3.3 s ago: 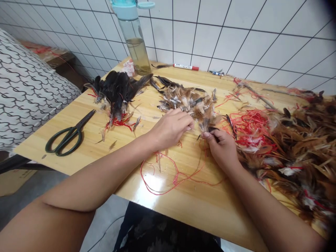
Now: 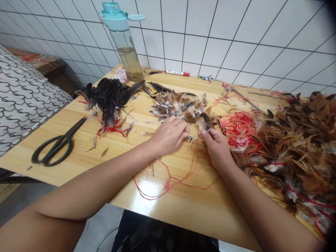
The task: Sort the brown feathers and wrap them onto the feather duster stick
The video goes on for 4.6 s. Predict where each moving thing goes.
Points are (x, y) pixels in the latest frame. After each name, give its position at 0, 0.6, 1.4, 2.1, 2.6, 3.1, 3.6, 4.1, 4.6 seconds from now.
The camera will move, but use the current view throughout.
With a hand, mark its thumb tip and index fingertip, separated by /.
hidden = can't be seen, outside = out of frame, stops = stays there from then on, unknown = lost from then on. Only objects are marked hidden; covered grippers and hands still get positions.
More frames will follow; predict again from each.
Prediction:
bunch of brown feathers: (205, 122) (202, 120) (198, 123) (196, 124) (193, 123) (197, 119) (202, 108) (192, 115) (189, 119)
left hand: (185, 133)/(186, 134) (183, 132)/(187, 135) (192, 134)/(189, 136) (192, 135)/(190, 138) (193, 132)/(188, 136) (184, 123)/(184, 121) (174, 131)/(179, 132) (181, 127)/(182, 128) (185, 128)/(180, 130)
right hand: (199, 130)/(200, 136) (200, 131)/(201, 138) (190, 136)/(194, 141) (193, 138)/(194, 143) (190, 137)/(191, 143) (191, 128)/(194, 137) (195, 116)/(198, 125) (190, 125)/(189, 132) (182, 132)/(182, 138)

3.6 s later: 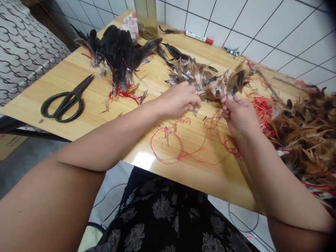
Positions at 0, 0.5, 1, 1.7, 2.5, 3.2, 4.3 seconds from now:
bunch of brown feathers: (233, 85) (216, 92) (213, 96) (224, 89) (215, 93) stops
left hand: (192, 107)/(198, 109) (203, 104)/(202, 105) (209, 104)/(201, 106) (192, 92)/(192, 95) (205, 103)/(200, 105) (203, 100)/(203, 103) (203, 106)/(205, 101)
right hand: (222, 93)/(222, 104) (210, 103)/(208, 111) (201, 109)/(200, 116) (212, 97)/(207, 106) (205, 107)/(200, 112) (202, 109)/(200, 114) (204, 109)/(204, 116)

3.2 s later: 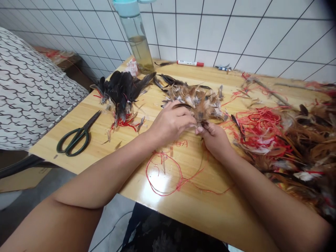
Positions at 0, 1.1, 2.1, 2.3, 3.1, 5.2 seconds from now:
bunch of brown feathers: (204, 113) (205, 113) (196, 115) (193, 113) (212, 108) (220, 104)
left hand: (193, 122)/(195, 124) (195, 127)/(196, 122) (201, 126)/(193, 128) (199, 124)/(189, 124) (188, 127)/(193, 127) (172, 113)/(175, 116)
right hand: (197, 129)/(196, 134) (198, 128)/(200, 136) (195, 131)/(193, 138) (196, 128)/(192, 131) (205, 121)/(206, 127) (211, 116)/(209, 121)

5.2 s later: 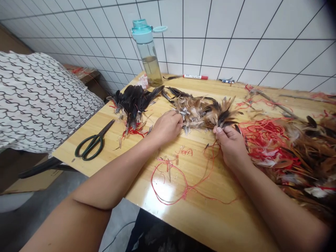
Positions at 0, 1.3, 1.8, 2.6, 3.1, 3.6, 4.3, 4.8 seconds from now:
bunch of brown feathers: (223, 115) (207, 124) (217, 121) (219, 119) (220, 119) (216, 121) (207, 124) (211, 123)
small brown feather: hidden hidden hidden (196, 127) (201, 130) (201, 132) hidden hidden
left hand: (178, 123)/(180, 125) (202, 135)/(197, 135) (190, 121)/(189, 118) (193, 125)/(193, 127) (192, 131)/(197, 131) (195, 133)/(196, 134) (200, 136)/(198, 137) (198, 133)/(201, 135)
right hand: (215, 127)/(213, 132) (201, 137)/(204, 144) (208, 133)/(209, 140) (211, 130)/(209, 134) (212, 130)/(210, 135) (209, 133)/(211, 140) (205, 136)/(205, 142) (207, 133)/(208, 141)

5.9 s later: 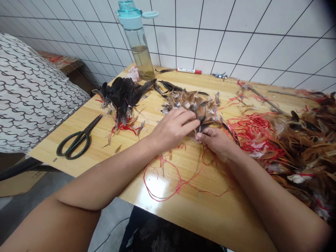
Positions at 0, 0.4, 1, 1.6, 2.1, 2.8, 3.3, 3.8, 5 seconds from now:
bunch of brown feathers: (205, 119) (204, 120) (193, 122) (213, 111) (208, 115) (202, 120) (207, 117) (200, 119) (193, 120)
left hand: (193, 127)/(197, 124) (194, 129)/(196, 130) (196, 128)/(192, 132) (190, 133)/(194, 131) (188, 127)/(189, 131) (193, 127)/(193, 128) (200, 132)/(195, 133) (194, 126)/(193, 126) (198, 132)/(197, 127)
right hand: (192, 135)/(199, 140) (198, 131)/(199, 136) (193, 134)/(191, 139) (208, 123)/(205, 129) (205, 126)/(202, 132) (197, 133)/(199, 139) (201, 128)/(205, 136) (197, 132)/(197, 139) (193, 134)/(191, 135)

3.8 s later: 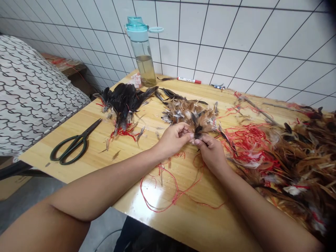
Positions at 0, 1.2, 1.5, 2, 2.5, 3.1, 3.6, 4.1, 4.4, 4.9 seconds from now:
bunch of brown feathers: (200, 128) (193, 128) (193, 129) (206, 124) (207, 122) (209, 122) (205, 125) (207, 125) (206, 125) (214, 121)
left hand: (194, 135)/(193, 135) (197, 140)/(197, 136) (198, 143)/(197, 139) (172, 107)/(172, 104) (154, 132)/(161, 133) (206, 132)/(198, 129) (205, 134)/(195, 136) (207, 135)/(195, 135) (205, 131)/(195, 132) (178, 121)/(175, 124)
right hand: (196, 140)/(196, 147) (192, 142)/(190, 143) (191, 144)/(187, 145) (199, 135)/(198, 142) (200, 134)/(198, 140) (201, 134)/(200, 140) (199, 136)/(199, 141) (199, 136)/(199, 140) (199, 137)/(199, 144) (207, 130)/(204, 137)

